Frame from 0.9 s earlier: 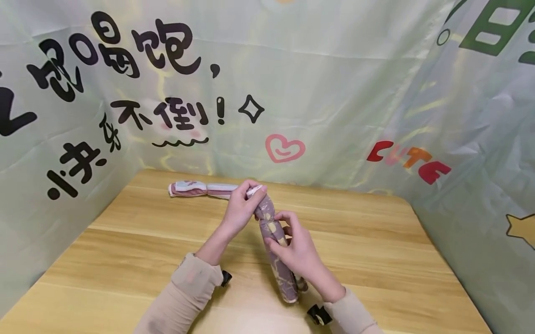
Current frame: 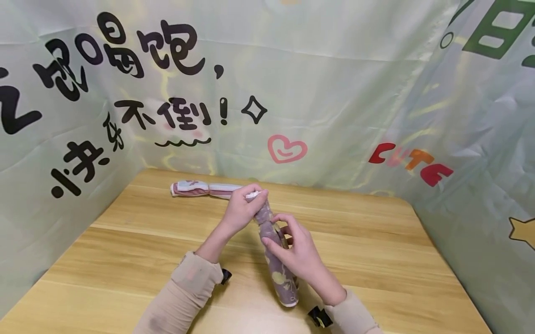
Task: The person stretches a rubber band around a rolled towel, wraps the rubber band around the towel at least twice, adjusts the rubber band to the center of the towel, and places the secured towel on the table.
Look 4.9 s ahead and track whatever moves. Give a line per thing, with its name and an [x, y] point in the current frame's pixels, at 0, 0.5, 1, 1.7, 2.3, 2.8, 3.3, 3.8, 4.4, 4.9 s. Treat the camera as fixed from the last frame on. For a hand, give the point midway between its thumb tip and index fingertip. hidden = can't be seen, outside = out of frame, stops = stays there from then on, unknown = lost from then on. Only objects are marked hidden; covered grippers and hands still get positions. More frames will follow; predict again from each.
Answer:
rolled purple towel with yellow pattern: [275, 250] [279, 252] [254, 226] [271, 242] [271, 242] [267, 243] [270, 241] [269, 236] [273, 239] [279, 241]
thin rubber band: [267, 223] [271, 226] [247, 204] [265, 218] [265, 220] [262, 223] [267, 222] [264, 215] [268, 217] [272, 221]
left hand: [271, 197] [276, 199] [247, 175] [267, 189] [267, 192] [268, 193] [275, 190] [271, 190] [272, 192] [275, 196]
right hand: [272, 231] [274, 231] [271, 260] [272, 229] [268, 225] [271, 232] [277, 221] [275, 219] [277, 219] [277, 224]

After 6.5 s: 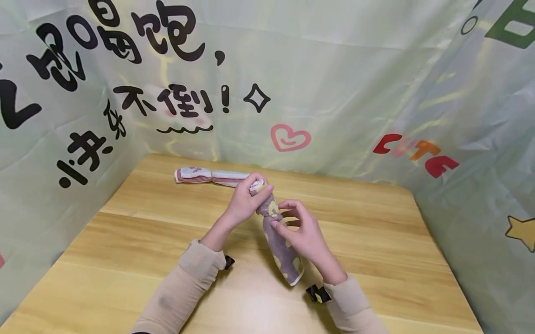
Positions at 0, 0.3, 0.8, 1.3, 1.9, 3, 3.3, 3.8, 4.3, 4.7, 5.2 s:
rolled purple towel with yellow pattern: [276, 235] [278, 232] [277, 235] [274, 233] [275, 233] [270, 232] [272, 228] [273, 232] [267, 227] [270, 226] [274, 234]
left hand: [274, 189] [273, 188] [273, 189] [271, 187] [270, 188] [267, 183] [267, 181] [272, 187] [264, 183] [265, 179] [268, 178]
right hand: [279, 217] [278, 219] [277, 220] [276, 220] [275, 225] [276, 217] [273, 219] [274, 225] [273, 232] [272, 227] [282, 224]

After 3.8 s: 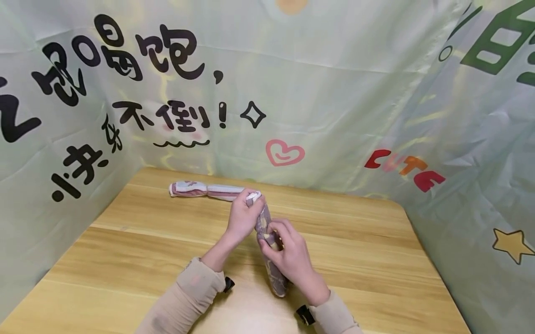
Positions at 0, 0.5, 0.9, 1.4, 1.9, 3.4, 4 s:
left hand: [267, 199] [260, 195] [261, 192] [264, 190] [258, 191] stops

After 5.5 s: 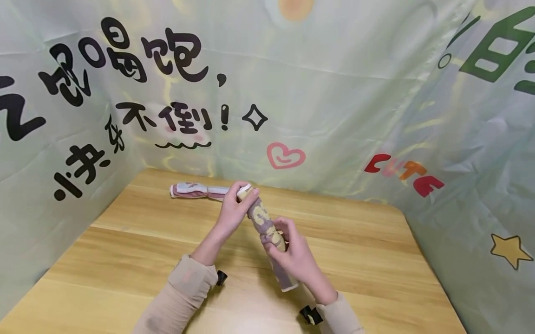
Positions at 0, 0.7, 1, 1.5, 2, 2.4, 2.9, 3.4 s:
rolled purple towel with yellow pattern: [270, 238] [269, 236] [267, 239] [262, 240] [259, 225] [269, 216] [289, 213] [290, 206]
thin rubber band: [268, 233] [267, 231] [263, 233] [263, 242] [259, 223] [269, 215] [287, 213] [288, 206]
left hand: [260, 190] [257, 189] [259, 191] [257, 193] [242, 181] [247, 184] [264, 205] [269, 200]
right hand: [274, 235] [270, 234] [267, 241] [270, 249] [270, 236] [293, 229] [322, 220] [319, 210]

